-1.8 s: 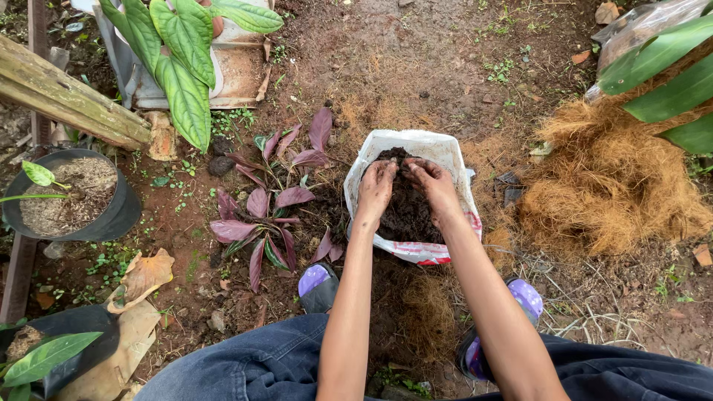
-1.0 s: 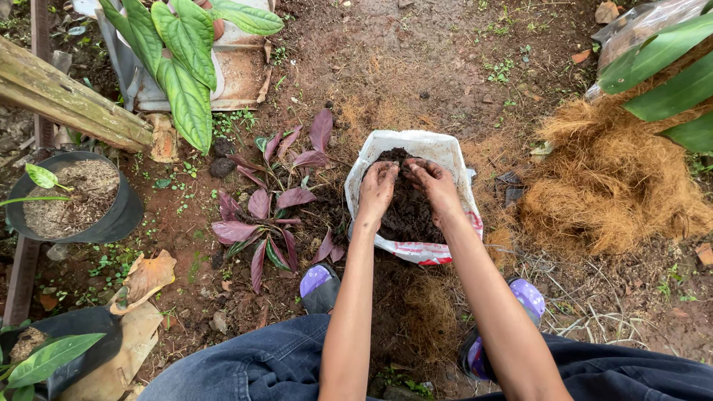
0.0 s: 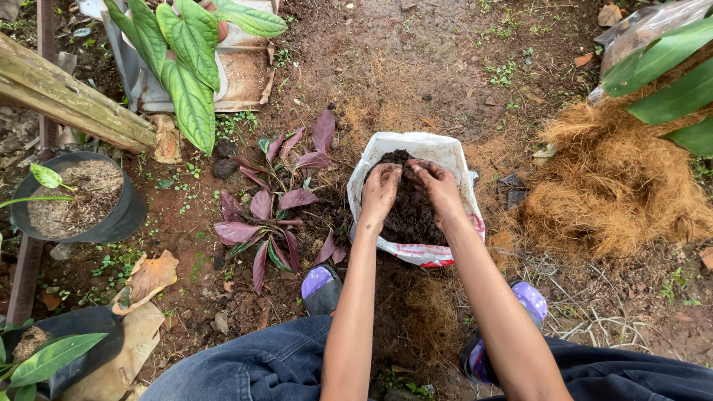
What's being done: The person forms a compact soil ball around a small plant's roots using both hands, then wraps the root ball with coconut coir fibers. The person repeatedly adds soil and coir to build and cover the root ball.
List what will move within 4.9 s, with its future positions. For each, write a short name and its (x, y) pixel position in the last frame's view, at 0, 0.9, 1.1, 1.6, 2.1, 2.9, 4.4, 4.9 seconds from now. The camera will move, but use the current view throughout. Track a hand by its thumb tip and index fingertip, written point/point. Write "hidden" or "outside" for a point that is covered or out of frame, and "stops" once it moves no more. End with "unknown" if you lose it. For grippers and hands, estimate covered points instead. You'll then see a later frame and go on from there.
small plant with striped green and purple leaves and soil root ball: (331, 247) (331, 247) (331, 247) (331, 247) (331, 247) (331, 247) (331, 247) (329, 227)
left hand: (399, 171)/(395, 169) (396, 173)/(396, 168) (395, 176)/(397, 168) (394, 178)/(396, 168) (391, 189)/(396, 166) (393, 179)/(391, 163) (266, 207)/(265, 200) (270, 212)/(271, 209)
right hand: (418, 167)/(410, 163) (418, 167)/(411, 163) (418, 167)/(411, 163) (416, 167)/(409, 163) (418, 167)/(412, 162) (417, 167)/(411, 160) (308, 185)/(309, 181) (309, 199)/(310, 189)

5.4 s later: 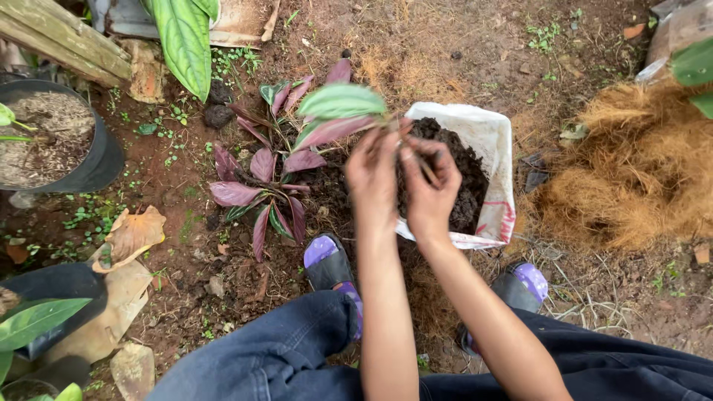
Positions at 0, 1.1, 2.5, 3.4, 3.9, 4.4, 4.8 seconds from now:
small plant with striped green and purple leaves and soil root ball: (373, 120) (420, 129) (475, 153) (455, 152) (476, 162) (496, 158) (476, 160)
left hand: (395, 140)/(395, 123) (449, 135)/(452, 127) (481, 164)/(476, 145) (464, 156)/(462, 143) (458, 166)/(479, 157) (485, 168)/(473, 130) (466, 160)/(476, 140)
right hand: (406, 154)/(409, 151) (475, 167)/(495, 164) (482, 176)/(505, 137) (489, 183)/(511, 175) (484, 167)/(532, 137) (488, 165)/(519, 145) (480, 172)/(496, 149)

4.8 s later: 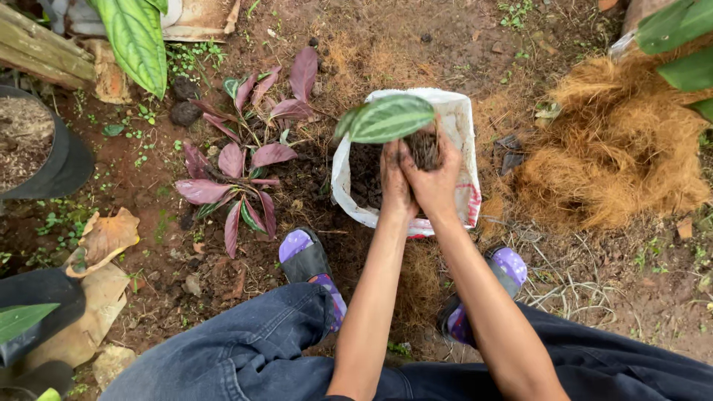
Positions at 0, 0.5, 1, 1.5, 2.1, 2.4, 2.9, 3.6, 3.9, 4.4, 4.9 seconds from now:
small plant with striped green and purple leaves and soil root ball: (419, 145) (398, 137) (413, 151) (417, 152) (423, 144) (418, 140) (421, 142) (430, 136) (423, 142) stops
left hand: (388, 145)/(401, 125) (376, 139)/(396, 128) (386, 137)/(398, 128) (416, 153)/(409, 124) (418, 155)/(403, 130) (414, 148)/(390, 125) (402, 137)/(406, 124) (399, 152)/(412, 102) (385, 129)/(397, 116) (382, 133)/(400, 104) (374, 131)/(401, 111)
right hand: (401, 154)/(414, 130) (376, 169)/(385, 135) (430, 154)/(460, 120) (438, 134)/(436, 122) (431, 134)/(437, 124) (430, 130)/(434, 117) (424, 137)/(423, 119) (466, 130)/(442, 117) (419, 140)/(407, 130) (408, 161)/(418, 125) (422, 143)/(423, 126)

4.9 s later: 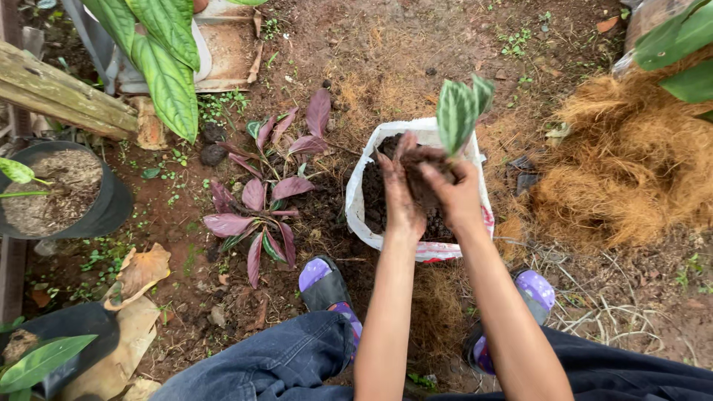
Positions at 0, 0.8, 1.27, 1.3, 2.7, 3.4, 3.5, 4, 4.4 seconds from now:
small plant with striped green and purple leaves and soil root ball: (430, 169) (433, 170) (430, 174) (428, 173) (429, 169) (386, 173) (379, 176) (379, 177) (399, 172)
left hand: (379, 160)/(405, 140) (402, 163)/(415, 142) (398, 166)/(412, 152) (397, 166)/(411, 152) (399, 151)/(417, 140) (353, 154)/(373, 146) (342, 158)/(364, 147) (338, 161)/(362, 147) (364, 163)/(382, 150)
right hand: (424, 169)/(425, 153) (421, 167)/(420, 155) (410, 176)/(414, 166) (409, 176)/(414, 166) (466, 159)/(452, 139) (446, 155)/(426, 164) (422, 195)/(429, 184) (431, 216)/(438, 189) (465, 162)/(467, 143)

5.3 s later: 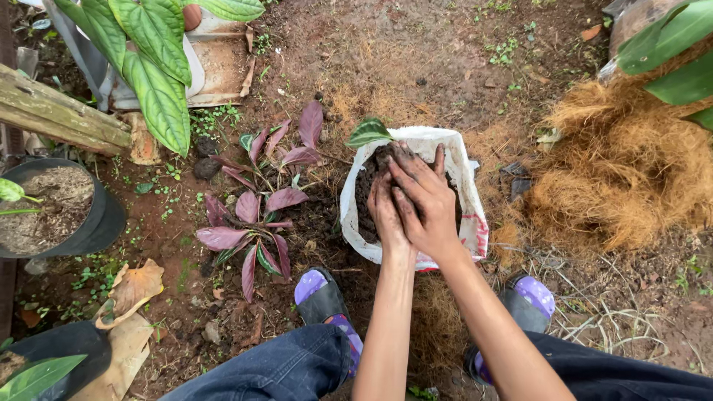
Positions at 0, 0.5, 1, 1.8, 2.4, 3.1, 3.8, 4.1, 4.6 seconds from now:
small plant with striped green and purple leaves and soil root ball: (401, 178) (418, 183) (409, 186) (424, 175) (425, 186) (416, 198) (427, 194) (412, 185) (417, 195)
left hand: (382, 176)/(396, 160) (395, 178)/(412, 162) (377, 169)/(377, 138) (396, 194)/(397, 152) (389, 176)/(403, 167) (369, 170)/(384, 143) (390, 188)/(402, 174) (375, 173)/(405, 159) (391, 182)/(391, 160)
right hand: (397, 195)/(394, 165) (433, 170)/(434, 156) (456, 163)/(431, 146) (451, 162)/(429, 144) (412, 189)/(416, 160) (411, 197)/(416, 180) (401, 183)/(398, 165) (400, 195)/(413, 145) (411, 189)/(410, 173)

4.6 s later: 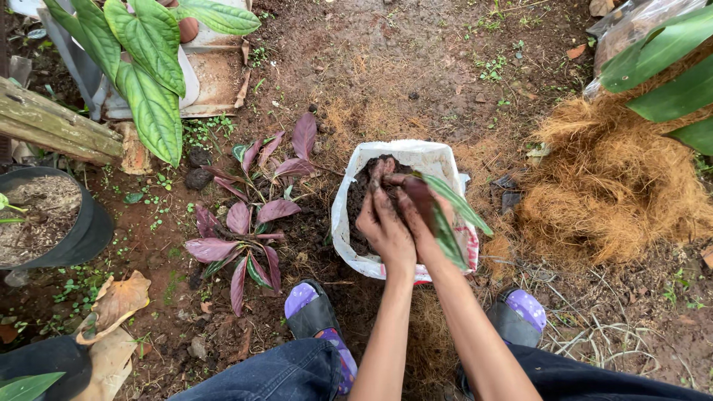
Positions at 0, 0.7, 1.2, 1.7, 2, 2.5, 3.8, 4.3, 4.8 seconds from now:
small plant with striped green and purple leaves and soil root ball: (408, 203) (405, 205) (402, 200) (405, 190) (400, 189) (400, 192) (349, 194) (331, 199) (347, 186)
left hand: (383, 190)/(382, 169) (387, 193)/(389, 180) (384, 204)/(389, 188) (377, 197)/(384, 172) (379, 194)/(383, 182) (368, 182)/(390, 165) (304, 188)/(329, 164) (299, 192)/(316, 172) (323, 184)/(328, 168)
right hand: (402, 197)/(402, 182) (402, 196)/(403, 176) (397, 201)/(395, 181) (411, 186)/(408, 163) (393, 191)/(397, 175) (393, 193)/(404, 155) (390, 203)/(398, 178) (369, 233)/(370, 210) (395, 184)/(404, 167)

